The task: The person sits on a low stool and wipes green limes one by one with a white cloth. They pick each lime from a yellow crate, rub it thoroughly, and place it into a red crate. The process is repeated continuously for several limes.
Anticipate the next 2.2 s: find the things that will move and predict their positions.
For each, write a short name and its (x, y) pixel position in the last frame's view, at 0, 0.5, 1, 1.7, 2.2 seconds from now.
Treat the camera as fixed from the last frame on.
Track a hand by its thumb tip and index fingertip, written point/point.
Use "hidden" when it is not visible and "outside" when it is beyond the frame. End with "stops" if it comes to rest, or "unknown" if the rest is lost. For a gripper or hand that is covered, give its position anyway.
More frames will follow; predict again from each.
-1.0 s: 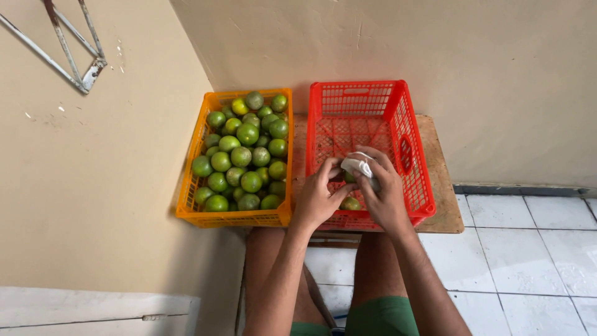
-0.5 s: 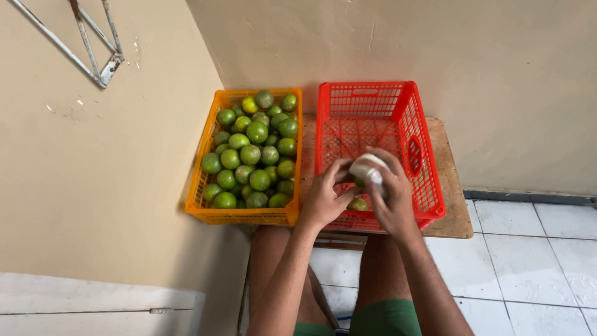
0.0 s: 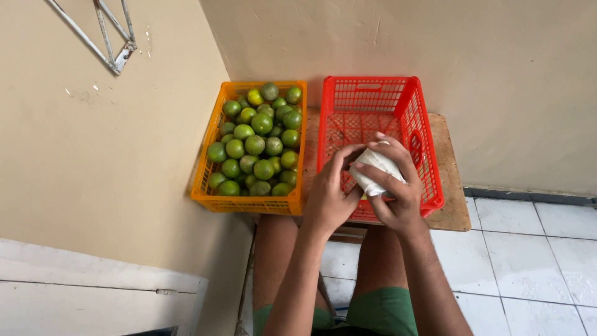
white cloth: (377, 172) (370, 206) (397, 193) (387, 204) (395, 182)
green lime: (367, 180) (369, 192) (372, 207) (369, 206) (374, 205)
left hand: (366, 182)/(362, 142) (353, 219)/(353, 167) (375, 220)/(371, 183) (374, 220)/(367, 191) (370, 213)/(371, 195)
right hand: (365, 178)/(356, 165) (351, 212)/(350, 200) (395, 202)/(386, 181) (382, 229)/(378, 193) (410, 196)/(401, 174)

